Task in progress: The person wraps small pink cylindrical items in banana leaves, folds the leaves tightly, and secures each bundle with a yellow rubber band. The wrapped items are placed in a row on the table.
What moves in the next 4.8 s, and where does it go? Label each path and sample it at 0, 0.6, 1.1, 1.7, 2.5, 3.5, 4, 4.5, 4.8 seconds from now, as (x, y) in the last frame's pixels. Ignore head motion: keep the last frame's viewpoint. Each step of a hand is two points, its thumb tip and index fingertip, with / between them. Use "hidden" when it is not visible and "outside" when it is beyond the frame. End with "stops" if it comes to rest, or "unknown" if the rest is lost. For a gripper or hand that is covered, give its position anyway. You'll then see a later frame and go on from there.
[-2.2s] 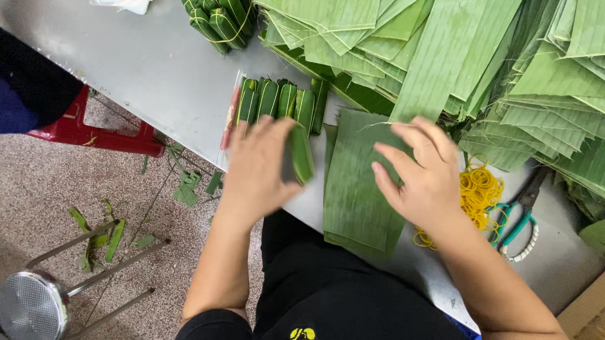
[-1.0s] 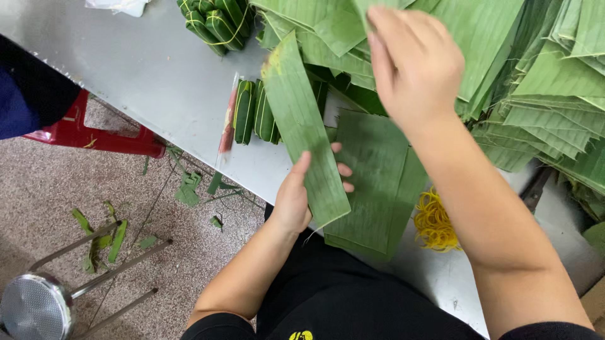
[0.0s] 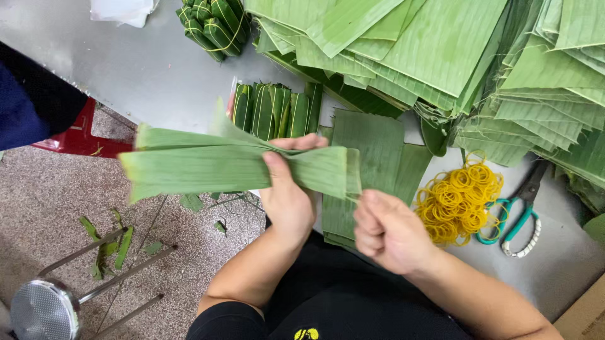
yellow-tipped banana leaf strip: (236, 170) (228, 176) (100, 193) (384, 206) (372, 229) (353, 178) (353, 178) (355, 176) (352, 170)
plain green banana leaf strip: (241, 142) (231, 151) (103, 162) (380, 201) (379, 234) (372, 160) (372, 160) (376, 162) (373, 158)
pink cylindrical stick: (232, 99) (232, 99) (232, 99) (232, 99) (232, 99) (322, 181) (355, 197) (361, 192) hidden
left hand: (258, 152)/(281, 136) (248, 162)/(272, 151) (116, 169)/(131, 148) (358, 196)/(375, 182) (372, 234)/(367, 228) (319, 190)/(322, 165) (327, 197)/(323, 211) (347, 223)/(346, 201) (354, 195)/(354, 181)
right hand: (377, 194)/(382, 218) (346, 199)/(353, 219) (305, 256)/(294, 225) (373, 211)/(390, 166) (379, 211)/(381, 201) (363, 197)/(345, 188) (385, 202)/(388, 219) (365, 222)/(366, 206) (367, 200)/(364, 183)

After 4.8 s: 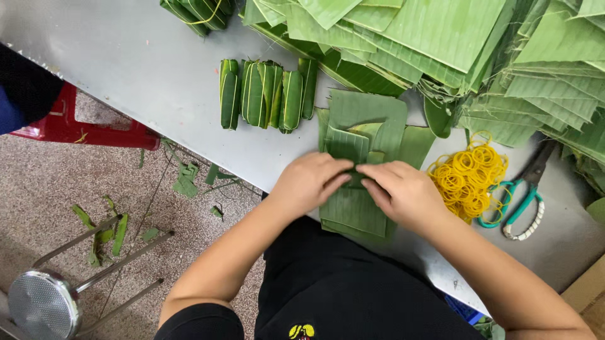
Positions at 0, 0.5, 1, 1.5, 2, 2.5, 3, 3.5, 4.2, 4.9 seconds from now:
yellow-tipped banana leaf strip: (347, 154) (343, 153) (345, 169) (347, 169) (348, 166) (361, 158) (353, 165) hidden hidden hidden
plain green banana leaf strip: (369, 140) (360, 135) (365, 151) (365, 152) (365, 150) (372, 149) (363, 148) hidden hidden hidden
wide banana leaf wrapper: (363, 162) (363, 162) (363, 162) (363, 162) (366, 157) (364, 149) (367, 143) (366, 137) (358, 111) (366, 164)
left hand: (349, 180)/(350, 165) (345, 181)/(343, 163) (348, 226)/(358, 212) (351, 225)/(359, 193) (347, 226)/(357, 200) (350, 175)/(357, 155) (348, 182)/(347, 167) (348, 170)/(348, 158) (340, 129)/(343, 107) (358, 176)/(365, 145)
right hand: (363, 185)/(360, 167) (360, 182)/(356, 167) (366, 191)/(356, 171) (380, 201)/(385, 195) (294, 245)/(272, 224) (354, 199)/(353, 186) (361, 185)/(362, 164) (364, 171)/(363, 149) (369, 136)/(363, 113) (373, 172)/(376, 119)

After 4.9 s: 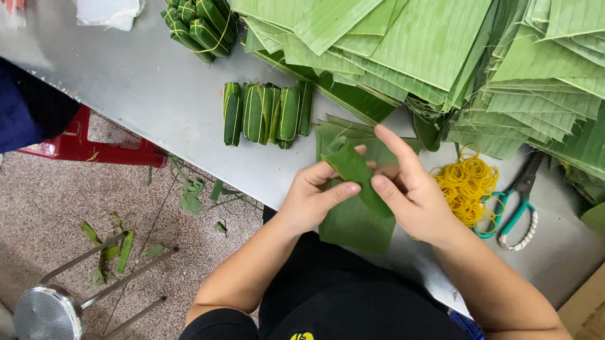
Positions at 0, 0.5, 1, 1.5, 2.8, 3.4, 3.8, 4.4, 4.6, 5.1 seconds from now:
wide banana leaf wrapper: (357, 178) (360, 202) (356, 198) (366, 227) (383, 217) (362, 207) (358, 210) (347, 188) (353, 188) (354, 220)
yellow rubber band: hidden hidden hidden hidden hidden (489, 161) (380, 197) (347, 189) (350, 188) (353, 223)
left hand: (355, 188)/(361, 159) (357, 211)/(357, 163) (356, 231)/(350, 172) (344, 224)/(385, 209) (380, 247)/(378, 189) (366, 242)/(354, 178) (356, 250)/(346, 175) (353, 224)/(331, 149) (347, 228)/(348, 158) (377, 232)/(340, 184)
right hand: (369, 185)/(371, 135) (363, 244)/(361, 188) (359, 223)/(353, 187) (360, 234)/(355, 221) (405, 193)/(389, 184) (484, 146)/(488, 148) (396, 197)/(394, 189) (370, 241)/(372, 235) (359, 234)/(363, 229) (461, 190)/(401, 195)

